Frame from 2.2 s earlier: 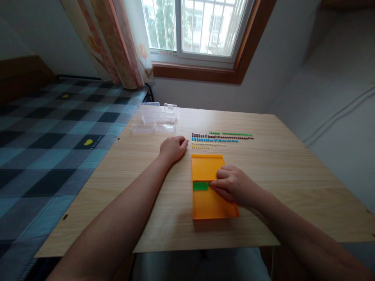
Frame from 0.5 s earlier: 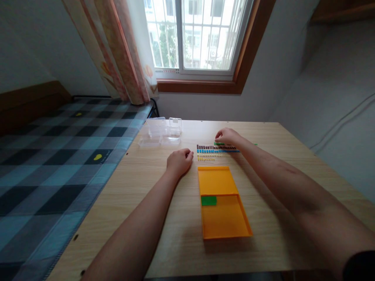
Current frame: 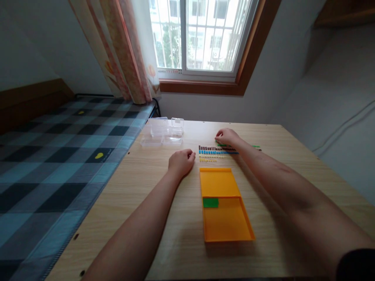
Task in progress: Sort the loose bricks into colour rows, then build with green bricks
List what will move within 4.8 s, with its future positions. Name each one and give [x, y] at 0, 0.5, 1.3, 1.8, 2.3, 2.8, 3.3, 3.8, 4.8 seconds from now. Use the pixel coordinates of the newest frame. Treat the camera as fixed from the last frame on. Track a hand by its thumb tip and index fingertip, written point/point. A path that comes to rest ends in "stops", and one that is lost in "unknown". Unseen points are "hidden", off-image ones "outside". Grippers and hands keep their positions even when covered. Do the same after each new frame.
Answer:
small green brick: [216, 141] [216, 142] [227, 210] [225, 208] [220, 201] stops
right hand: [216, 139]/[217, 138] [217, 143]/[217, 141] [228, 210]/[227, 214] [229, 209]/[229, 215] [226, 205]/[222, 208] [227, 204]/[224, 208] [226, 204]/[222, 207] [227, 206]/[223, 210] [238, 177]/[232, 178]

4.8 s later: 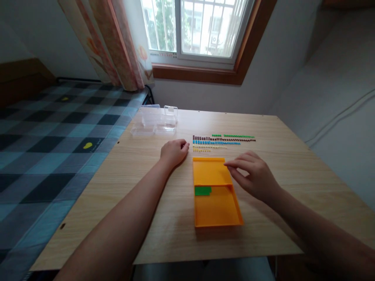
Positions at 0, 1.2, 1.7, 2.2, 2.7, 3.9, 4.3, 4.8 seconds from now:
small green brick: [213, 136] [213, 127] [215, 202] [214, 201] [212, 200] [209, 194] stops
right hand: [230, 167]/[224, 168] [215, 127]/[213, 128] [222, 203]/[226, 211] [218, 202]/[224, 206] [218, 201]/[216, 204] [216, 195]/[212, 195] [233, 164]/[225, 159] [231, 132]/[229, 132]

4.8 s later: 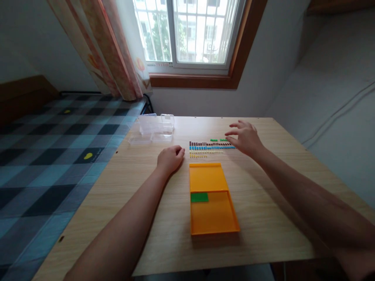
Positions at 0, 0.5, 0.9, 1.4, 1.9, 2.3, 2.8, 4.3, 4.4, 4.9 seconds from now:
small green brick: [212, 140] [212, 140] [208, 136] [217, 205] [215, 200] [211, 195] stops
right hand: [227, 137]/[225, 136] [213, 140]/[213, 140] [210, 136]/[210, 136] [221, 204]/[224, 213] [218, 200]/[219, 205] [217, 198]/[217, 201] [216, 198]/[216, 201] [217, 198]/[217, 203] [217, 198]/[218, 203] [217, 198]/[220, 204]

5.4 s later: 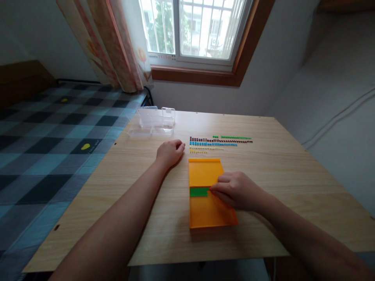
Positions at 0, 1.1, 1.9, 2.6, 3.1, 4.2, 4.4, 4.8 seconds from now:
small green brick: [214, 137] [214, 137] [212, 136] [215, 203] [209, 193] stops
right hand: [215, 190]/[217, 195] [218, 123]/[217, 122] [213, 137]/[212, 137] [218, 203]/[217, 211] [213, 194]/[213, 197] [215, 195]/[212, 199] stops

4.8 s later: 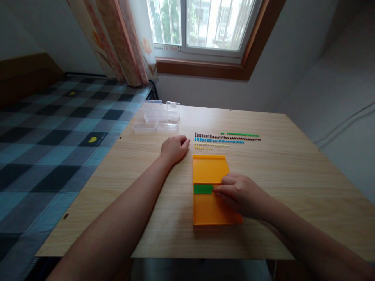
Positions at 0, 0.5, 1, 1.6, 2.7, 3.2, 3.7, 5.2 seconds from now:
small green brick: [221, 133] [221, 133] [221, 133] [221, 133] [221, 133] [221, 133] [219, 131] [214, 193]
right hand: [219, 193]/[217, 198] [219, 196]/[216, 201] [219, 196]/[216, 201] [219, 193]/[221, 200] [228, 172]/[225, 175] [225, 129]/[223, 130] [221, 130]/[219, 131] [218, 194]/[217, 199]

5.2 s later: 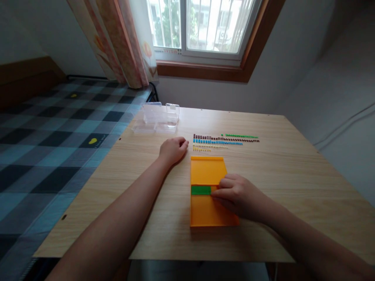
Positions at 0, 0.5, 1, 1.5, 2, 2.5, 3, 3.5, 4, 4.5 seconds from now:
left hand: [187, 142]/[185, 147] [188, 142]/[186, 146] [188, 142]/[186, 146] [188, 142]/[186, 146] [188, 143]/[186, 146] [188, 142]/[186, 146] [192, 147]/[188, 153] [195, 153]/[192, 156] stops
right hand: [216, 196]/[216, 200] [217, 196]/[217, 202] [217, 195]/[217, 201] [216, 199]/[214, 204] [214, 199]/[210, 202] [216, 199]/[212, 202] [227, 175]/[221, 175] [235, 153]/[230, 154] [221, 126]/[220, 127] [223, 135]/[222, 134]

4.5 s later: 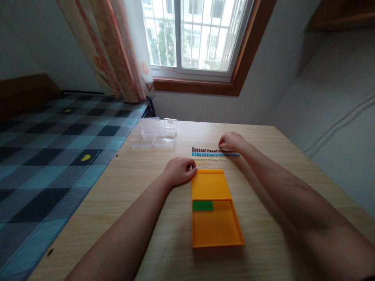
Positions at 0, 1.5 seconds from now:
small green brick: [220, 147] [217, 208]
right hand: [222, 147]/[220, 146] [222, 209]/[221, 215]

